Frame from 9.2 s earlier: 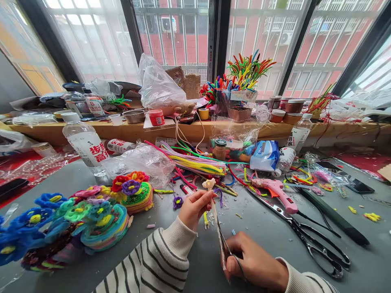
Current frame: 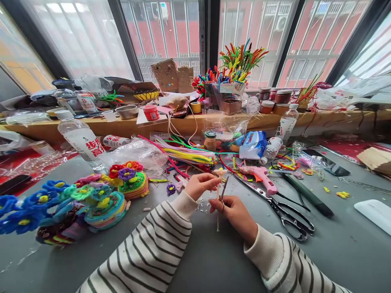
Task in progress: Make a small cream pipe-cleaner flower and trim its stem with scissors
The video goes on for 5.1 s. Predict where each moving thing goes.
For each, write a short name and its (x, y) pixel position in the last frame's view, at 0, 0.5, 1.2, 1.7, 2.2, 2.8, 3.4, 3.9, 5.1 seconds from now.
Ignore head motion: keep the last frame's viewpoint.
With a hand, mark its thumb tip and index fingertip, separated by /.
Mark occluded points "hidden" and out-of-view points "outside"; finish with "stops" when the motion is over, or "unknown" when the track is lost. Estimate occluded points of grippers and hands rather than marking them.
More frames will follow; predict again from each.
cream pipe-cleaner flower: (219, 187) (202, 182) (206, 186) (204, 184) (202, 183) (205, 186) (205, 187) (204, 186) (207, 189)
small metal scissors: (222, 196) (214, 205) (210, 215) stops
left hand: (222, 182)/(219, 185) (202, 172)/(202, 175) (208, 178)/(207, 182) (204, 176)/(202, 180) (201, 174)/(198, 177) (204, 178)/(202, 181) (205, 179)/(203, 182) (204, 177)/(202, 181) (207, 180)/(205, 185)
right hand: (210, 200)/(210, 215) (213, 215)/(205, 230) (206, 225)/(210, 244) (204, 221)/(213, 242) (204, 218)/(215, 240) (210, 224)/(211, 245) (205, 224)/(213, 243) (204, 223)/(214, 246) (208, 223)/(217, 242)

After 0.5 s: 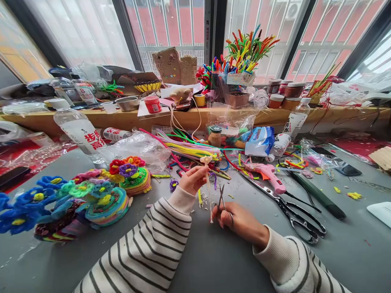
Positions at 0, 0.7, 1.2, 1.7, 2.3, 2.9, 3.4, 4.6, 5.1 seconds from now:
cream pipe-cleaner flower: (208, 178) (213, 182) (210, 181) (208, 180) (211, 183) stops
small metal scissors: (221, 203) (216, 212) stops
left hand: (209, 168)/(208, 170) (215, 174)/(213, 178) (210, 172)/(208, 175) (207, 170)/(203, 173) (211, 174)/(208, 177) (211, 175)/(209, 178) (211, 173)/(208, 177) (214, 176)/(211, 181) (212, 175)/(209, 180)
right hand: (221, 214)/(211, 228) (214, 224)/(216, 241) (211, 220)/(218, 239) (210, 217)/(221, 238) (219, 224)/(216, 243) (212, 222)/(218, 241) (211, 222)/(220, 244) (216, 222)/(223, 241) (212, 223)/(226, 241)

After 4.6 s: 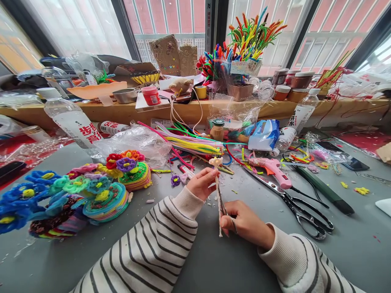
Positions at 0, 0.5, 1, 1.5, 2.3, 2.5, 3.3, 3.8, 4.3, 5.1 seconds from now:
right hand: (221, 220)/(227, 237) (216, 219)/(230, 237) (224, 219)/(227, 241) (221, 224)/(224, 240) (218, 218)/(230, 240) (217, 219)/(228, 241) (222, 222)/(219, 241) (219, 216)/(229, 242) (222, 221)/(224, 240) (216, 214)/(228, 243)

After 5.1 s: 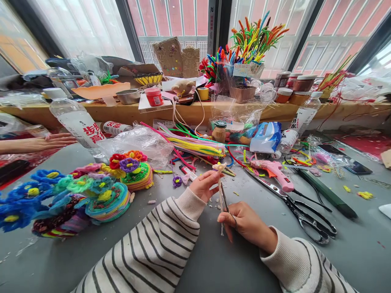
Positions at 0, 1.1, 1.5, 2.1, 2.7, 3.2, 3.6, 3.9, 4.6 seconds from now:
cream pipe-cleaner flower: (220, 186) (213, 183) (214, 184) (212, 182) (213, 179) (218, 185) (215, 181) (214, 181) (218, 184)
small metal scissors: (226, 206) (222, 219) (220, 222) (220, 215) (225, 211) (223, 215) (224, 211) stops
left hand: (220, 174)/(218, 176) (216, 168)/(212, 173) (218, 170)/(213, 175) (215, 168)/(208, 173) (213, 166)/(208, 170) (220, 173)/(214, 178) (215, 169)/(209, 172) (215, 168)/(210, 174) (222, 175)/(213, 178)
right hand: (218, 215)/(230, 245) (222, 240)/(219, 249) (220, 245)/(222, 249) (217, 233)/(228, 255) (226, 226)/(223, 249) (223, 232)/(227, 252) (218, 221)/(235, 249) (227, 224)/(225, 250) (221, 223)/(229, 251)

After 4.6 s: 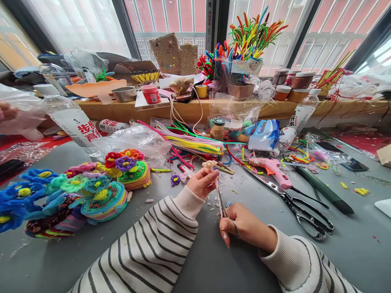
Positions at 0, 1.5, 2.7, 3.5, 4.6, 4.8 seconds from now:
small metal scissors: (222, 208) (222, 208) (225, 210) (225, 207) (228, 202) (227, 202)
left hand: (220, 173)/(211, 176) (222, 175)/(215, 178) (223, 177)/(218, 176) (217, 172)/(213, 175) (212, 167)/(208, 172) (213, 167)/(210, 172)
right hand: (219, 221)/(227, 249) (219, 221)/(228, 248) (220, 219)/(230, 245) (223, 223)/(230, 244) (226, 217)/(231, 244) (229, 218)/(226, 243)

